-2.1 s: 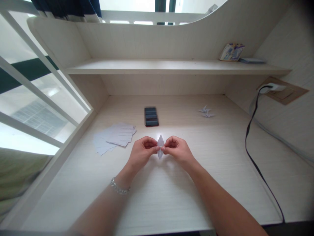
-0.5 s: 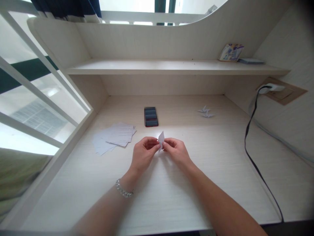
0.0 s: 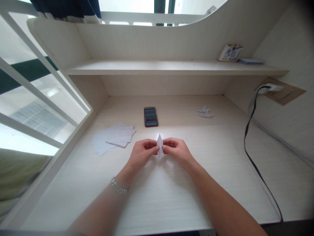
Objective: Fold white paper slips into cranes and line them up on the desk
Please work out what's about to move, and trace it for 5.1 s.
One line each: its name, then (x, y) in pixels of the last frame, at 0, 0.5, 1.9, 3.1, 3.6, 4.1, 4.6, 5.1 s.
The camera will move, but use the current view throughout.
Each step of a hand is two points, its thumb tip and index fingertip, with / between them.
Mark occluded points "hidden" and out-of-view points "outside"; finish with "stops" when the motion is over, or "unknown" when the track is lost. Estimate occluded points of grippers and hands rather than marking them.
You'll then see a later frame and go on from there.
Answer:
white folded paper crane: (160, 146) (160, 151) (157, 149) (159, 145) (159, 146) (158, 139) (158, 140) (159, 142)

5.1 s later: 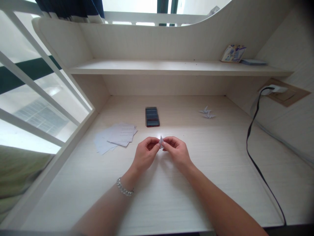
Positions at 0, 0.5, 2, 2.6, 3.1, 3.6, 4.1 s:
left hand: (161, 145)/(161, 142) (161, 144)/(161, 142) (165, 149)/(162, 144) (165, 149)/(158, 143) (166, 151)/(163, 144) (161, 143)/(161, 141) (161, 143)/(163, 143)

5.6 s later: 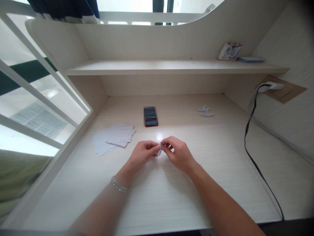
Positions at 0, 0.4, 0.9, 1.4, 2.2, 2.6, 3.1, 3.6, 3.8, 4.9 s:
white folded paper crane: (159, 149) (160, 149) (159, 148) (158, 146) (158, 143) (158, 143) (157, 143) (157, 144) (157, 145) (159, 145)
left hand: (161, 147)/(162, 149) (161, 148)/(162, 150) (161, 146)/(162, 148) (160, 145)/(161, 144) (159, 143)/(158, 141) (159, 143)/(159, 141) (159, 142)/(158, 142) (158, 142)/(158, 144) (157, 141)/(157, 144) (160, 144)/(157, 137)

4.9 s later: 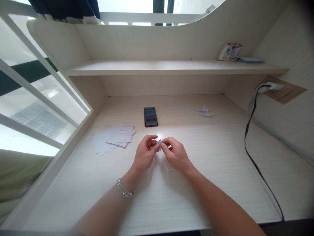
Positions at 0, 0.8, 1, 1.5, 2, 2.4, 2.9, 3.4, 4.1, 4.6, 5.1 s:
left hand: (160, 145)/(157, 138) (161, 145)/(159, 146) (162, 146)/(161, 149) (159, 143)/(158, 146) (157, 143)/(153, 139) (159, 145)/(158, 144) (159, 145)/(159, 150) (157, 141)/(157, 148) (159, 144)/(159, 149) (157, 141)/(158, 147) (156, 141)/(157, 148)
right hand: (162, 144)/(160, 146) (164, 141)/(162, 141) (163, 142)/(161, 143) (164, 141)/(162, 142) (167, 139)/(165, 139) (163, 145)/(161, 145) (162, 145)/(162, 151) (164, 142)/(163, 148) (164, 143)/(164, 149) (164, 141)/(164, 147) (166, 140)/(166, 148)

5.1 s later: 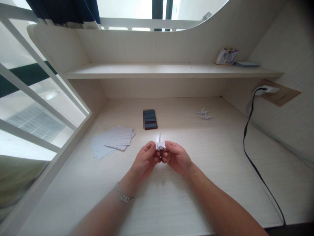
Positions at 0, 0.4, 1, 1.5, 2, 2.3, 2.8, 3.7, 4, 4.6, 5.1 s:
left hand: (156, 144)/(157, 151) (155, 144)/(155, 150) (157, 143)/(156, 149) (158, 145)/(157, 150) (158, 145)/(158, 151) (158, 144)/(158, 151) (156, 143)/(155, 150) (153, 143)/(152, 150) (148, 138)/(150, 147) (150, 141)/(147, 150) (155, 142)/(155, 147)
right hand: (166, 143)/(166, 151) (168, 140)/(170, 150) (174, 136)/(171, 147) (166, 139)/(168, 149) (170, 138)/(169, 146) (164, 142)/(165, 148) (165, 141)/(168, 148) (165, 141)/(167, 147) (167, 140)/(169, 145) (166, 141)/(167, 147) (167, 139)/(166, 147)

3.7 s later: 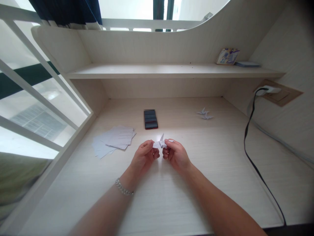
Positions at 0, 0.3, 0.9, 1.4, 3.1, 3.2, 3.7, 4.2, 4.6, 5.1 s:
white folded paper crane: (161, 143) (164, 140) (161, 143) (160, 142) (198, 128) (205, 125) (211, 121) stops
left hand: (154, 142)/(152, 149) (149, 138)/(151, 147) (150, 140)/(148, 149) (155, 141)/(155, 146) (166, 151)/(163, 157) (166, 152)/(164, 157) (169, 152)/(165, 158) stops
right hand: (166, 141)/(167, 146) (167, 139)/(169, 145) (166, 140)/(167, 146) (167, 139)/(166, 146) (204, 128)/(202, 128) (208, 127)/(206, 127) (216, 124)/(214, 124) (214, 123)/(213, 122) stops

